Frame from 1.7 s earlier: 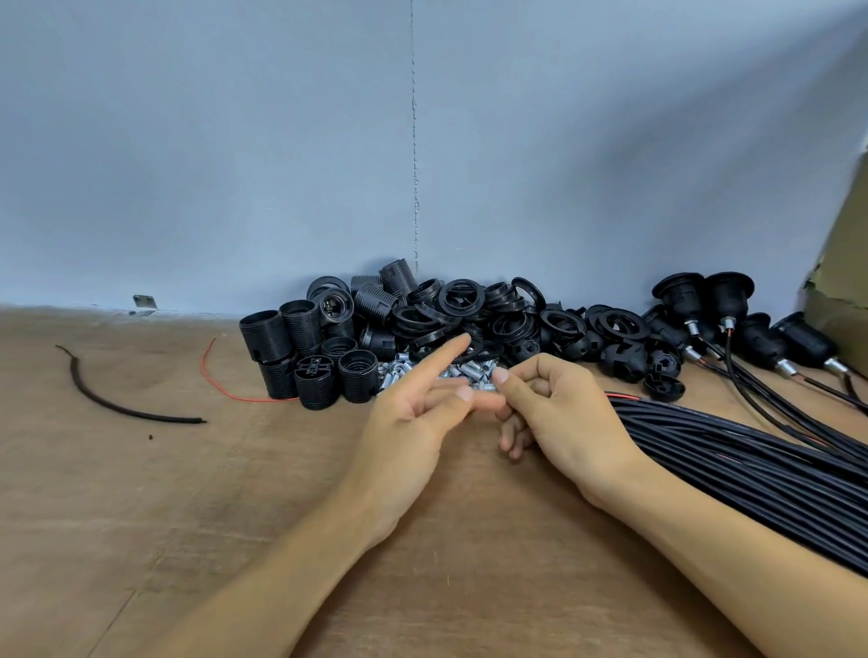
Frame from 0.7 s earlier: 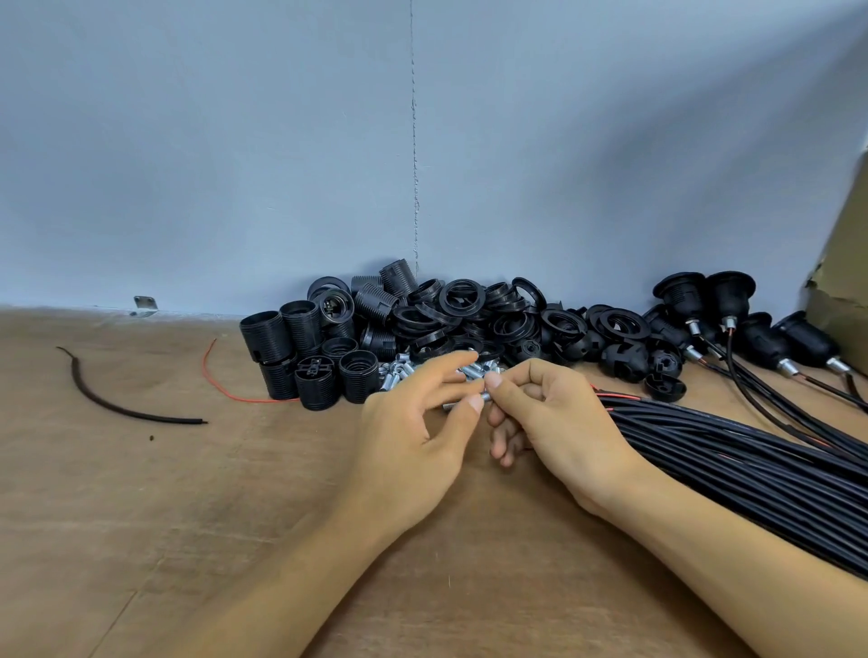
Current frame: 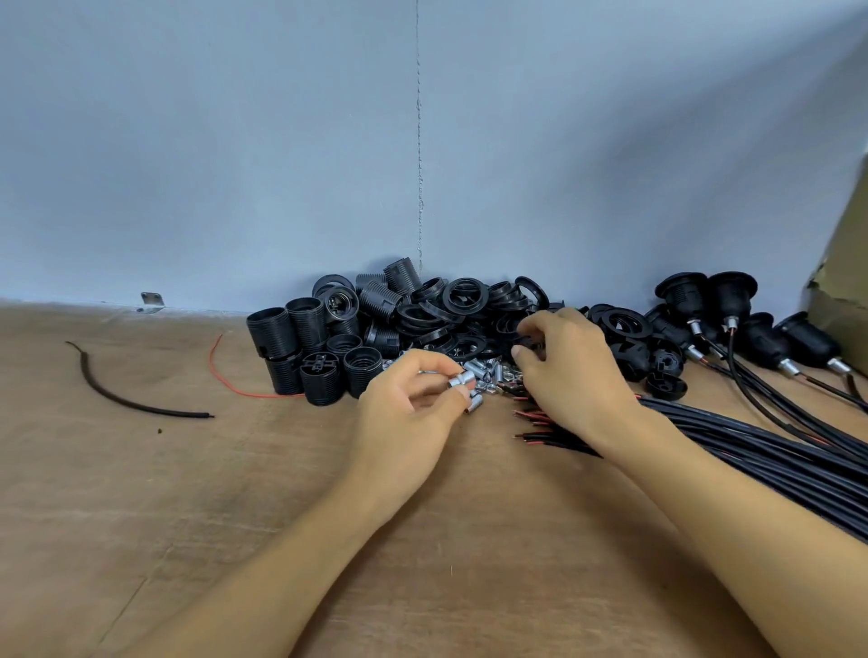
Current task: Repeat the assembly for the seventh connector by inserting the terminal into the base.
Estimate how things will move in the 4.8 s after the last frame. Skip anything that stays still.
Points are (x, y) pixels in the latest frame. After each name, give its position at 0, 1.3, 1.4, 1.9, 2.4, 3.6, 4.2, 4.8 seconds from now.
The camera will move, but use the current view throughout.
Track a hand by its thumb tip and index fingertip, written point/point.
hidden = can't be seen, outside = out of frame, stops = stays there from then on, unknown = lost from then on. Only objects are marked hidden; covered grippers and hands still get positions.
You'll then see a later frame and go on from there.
small threaded metal tube: (461, 380) (464, 376) (464, 379) (468, 386) (486, 391) (475, 391) (492, 398) (481, 392)
black domed connector base: hidden (484, 364) (485, 371) (488, 378) (506, 386) (492, 385) (513, 395) (502, 407)
left hand: (466, 387)/(470, 372) (455, 386)/(461, 369) (454, 386)/(461, 370) (458, 392)/(463, 387) (471, 395)/(477, 393) (466, 398)/(473, 397) (481, 407)/(484, 394) (475, 405)/(476, 395)
right hand: (515, 346)/(520, 331) (494, 370)/(485, 377) (497, 368)/(477, 371) (494, 375)/(487, 341) (494, 355)/(493, 392) (498, 398)/(484, 373) (499, 341)/(506, 396) (493, 386)/(485, 383)

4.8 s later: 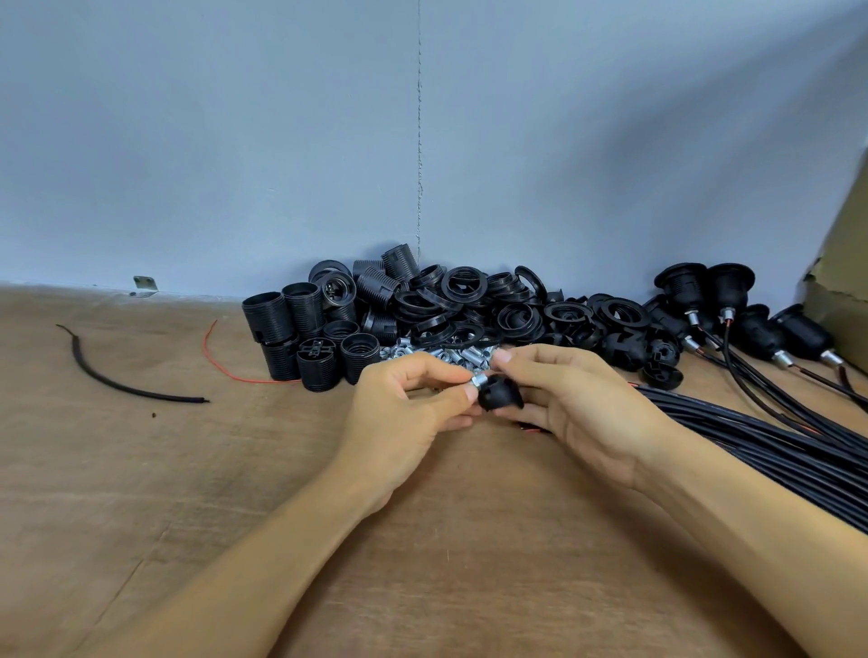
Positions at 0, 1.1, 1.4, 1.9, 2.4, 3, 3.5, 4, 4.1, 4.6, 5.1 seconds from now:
small threaded metal tube: (479, 380) (494, 362) (486, 365) (487, 369) (488, 374) (493, 373) (504, 384) (493, 374) (506, 365) (499, 375) hidden
black domed connector base: (499, 395) (476, 399) (457, 376) (461, 375) (465, 376) (472, 374) (479, 376) (473, 371) (480, 367) (479, 373) (454, 361)
left hand: (472, 393)/(474, 383) (483, 362)/(500, 377) (485, 380)/(478, 359) (463, 387)/(460, 354) (472, 388)/(465, 366) (479, 400)/(474, 354) (486, 398)/(483, 376) (482, 394)/(461, 357) (485, 392)/(467, 355) (500, 399)/(478, 357) (485, 382)/(467, 344)
right hand: (491, 374)/(482, 371) (478, 379)/(482, 361) (486, 374)/(478, 365) (501, 375)/(492, 364) (499, 373)/(493, 369) (500, 353)/(507, 390) (501, 344)/(502, 385) (498, 343)/(505, 399) (508, 332)/(507, 398) (501, 350)/(513, 396) (535, 411)/(545, 405)

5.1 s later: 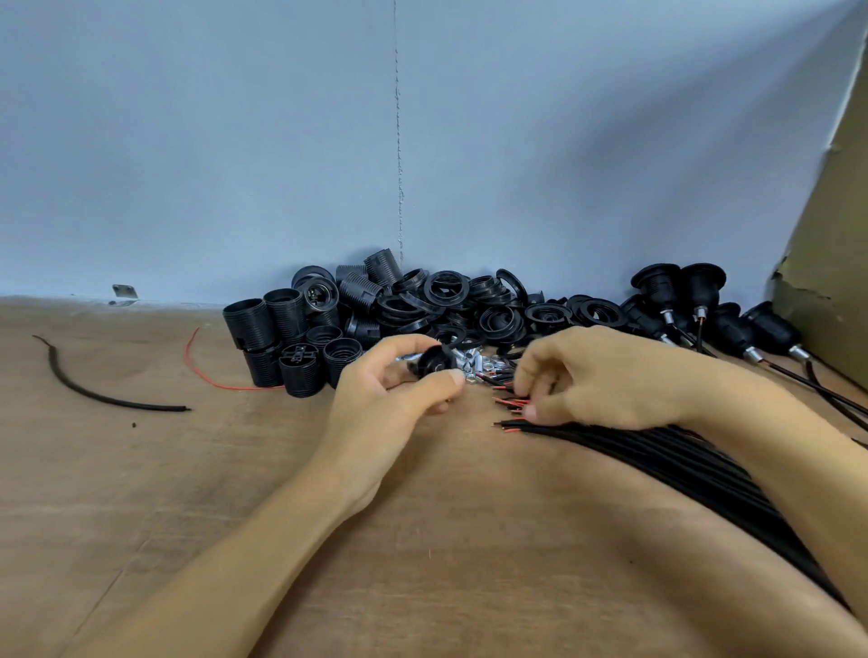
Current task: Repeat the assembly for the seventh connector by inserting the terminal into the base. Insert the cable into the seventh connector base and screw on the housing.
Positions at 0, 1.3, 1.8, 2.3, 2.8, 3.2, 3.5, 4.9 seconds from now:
small threaded metal tube: hidden (423, 396) (417, 382) (420, 381) (411, 371) (427, 335) (445, 340) (485, 394)
black domed connector base: (434, 364) (445, 387) (439, 375) (442, 378) (433, 365) (454, 338) (466, 362) (461, 413)
black two-wire cable: hidden (536, 359) (518, 371) (511, 379) (592, 410) (574, 388) (523, 426) (587, 410)
left hand: (464, 384)/(446, 347) (460, 409)/(459, 368) (456, 400)/(454, 350) (463, 403)/(467, 346) (459, 385)/(450, 337) (438, 344)/(442, 346) (456, 346)/(466, 354) (429, 412)/(458, 393)
right hand: (514, 411)/(523, 405) (494, 359)/(488, 360) (488, 364)/(486, 384) (473, 377)/(472, 396) (501, 390)/(506, 393) (484, 362)/(482, 348) (453, 373)/(446, 374) (452, 397)/(466, 393)

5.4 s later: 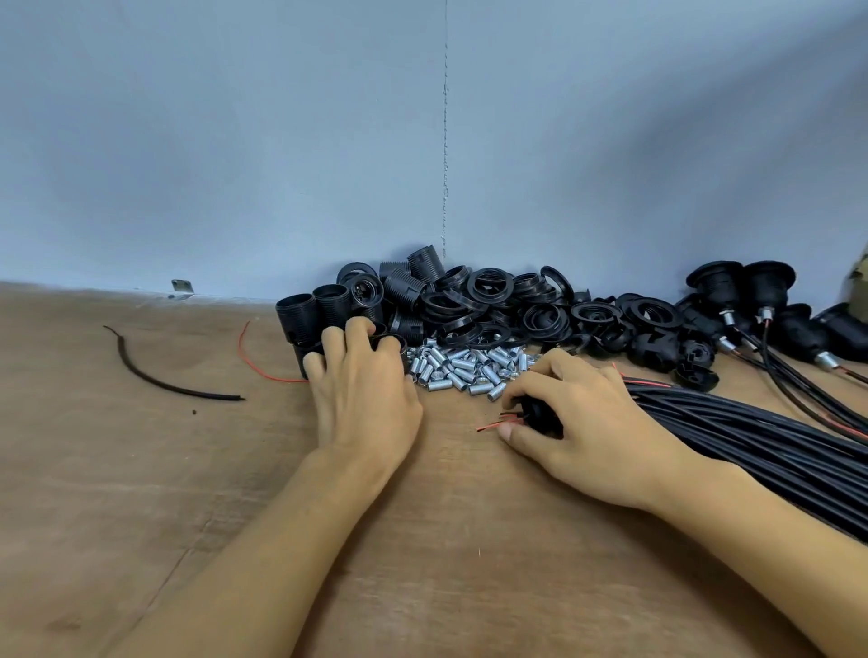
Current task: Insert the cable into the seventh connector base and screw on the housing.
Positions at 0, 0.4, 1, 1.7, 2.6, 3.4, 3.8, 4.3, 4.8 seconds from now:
black domed connector base: (540, 414) (554, 392) (576, 397) (569, 386) (567, 387) (566, 391) (562, 394) (566, 394) (559, 399)
black two-wire cable: (658, 393) (675, 398) (705, 394) (695, 385) (697, 387) (692, 385) (694, 387) (703, 389) (694, 387)
black threaded socket housing: (387, 351) (419, 328) (491, 383) (479, 395) (483, 395) (478, 397) (482, 401) stops
left hand: (406, 369)/(393, 344) (423, 352)/(421, 335) (504, 421)/(507, 353) (492, 432)/(481, 379) (502, 431)/(491, 380) (496, 429)/(487, 381) (501, 433)/(491, 386) (510, 434)/(495, 383) (514, 433)/(495, 387)
right hand: (500, 424)/(496, 403) (519, 388)/(504, 382) (536, 358)/(534, 365) (515, 392)/(514, 394) (514, 392)/(516, 394) (518, 384)/(516, 391) (513, 388)/(512, 390) (518, 384)/(517, 386) (517, 392)/(521, 394)

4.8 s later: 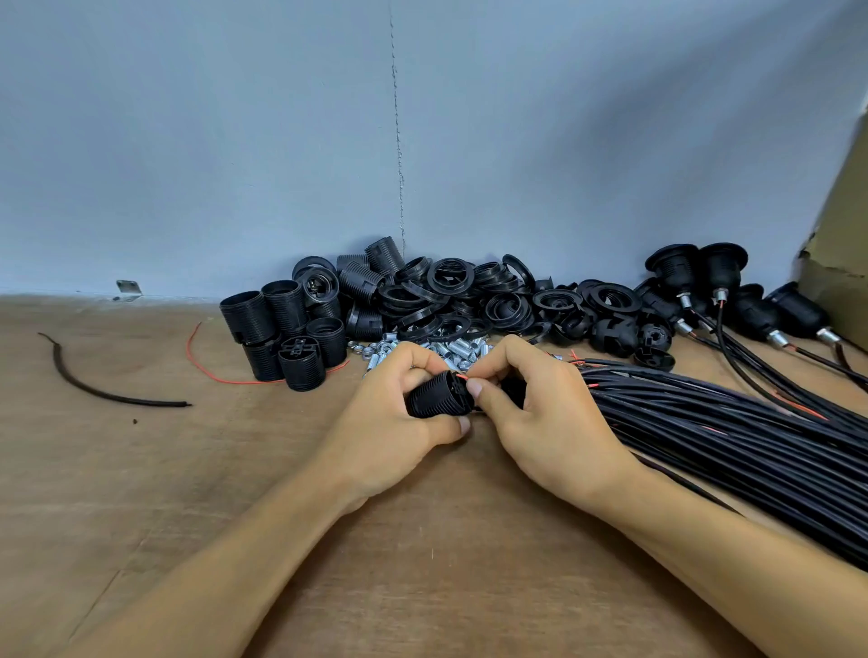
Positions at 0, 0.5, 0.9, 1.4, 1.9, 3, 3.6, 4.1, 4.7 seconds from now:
small threaded metal tube: hidden hidden hidden hidden hidden hidden hidden (536, 378) (510, 373)
black domed connector base: (514, 389) (514, 383) (513, 387) (513, 391) (509, 397) (519, 401) (515, 410) (516, 388) (485, 374)
black two-wire cable: (644, 372) (647, 370) (644, 378) (647, 380) (649, 392) (641, 400) (639, 404) (643, 387) (645, 381)
black threaded socket housing: (439, 396) (435, 391) (432, 392) (431, 394) (433, 401) (438, 400) (446, 405) (435, 385) (435, 378)
left hand: (470, 427)/(451, 381) (457, 427)/(441, 380) (455, 428)/(438, 377) (460, 425)/(444, 375) (459, 429)/(444, 391) (468, 428)/(449, 393) (472, 429)/(458, 393) (465, 405)/(454, 364) (427, 320)/(446, 382)
right hand: (473, 384)/(476, 386) (470, 374)/(468, 375) (467, 387)/(459, 388) (469, 391)/(465, 394) (471, 400)/(468, 401) (477, 402)/(479, 407) (481, 413)/(487, 416) (516, 408)/(506, 368) (499, 382)/(500, 381)

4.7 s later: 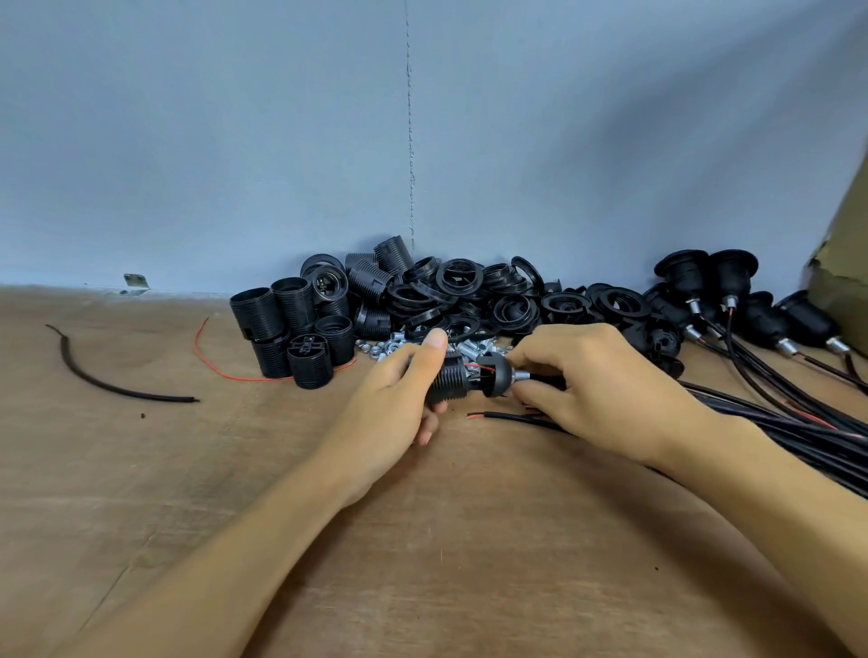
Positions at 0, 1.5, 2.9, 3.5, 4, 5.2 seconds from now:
small threaded metal tube: (521, 376) (507, 384) (490, 384) (504, 391) (505, 399) (531, 383)
black domed connector base: (495, 376) (482, 384) (467, 376) (472, 386) (480, 396) (506, 388)
black two-wire cable: (658, 387) (649, 393) (635, 404) (638, 404) (637, 411) (684, 386)
black threaded socket housing: (446, 379) (440, 390) (434, 372) (441, 391) (455, 394) (471, 391)
left hand: (439, 321)/(457, 383) (442, 357)/(461, 375) (495, 394)/(456, 355) (501, 382)/(481, 379) (492, 384)/(480, 387) (489, 391)/(465, 361)
right hand: (510, 385)/(510, 384) (485, 404)/(478, 380) (487, 404)/(463, 359) (484, 406)/(468, 373) (486, 414)/(461, 375) (485, 319)/(476, 315)

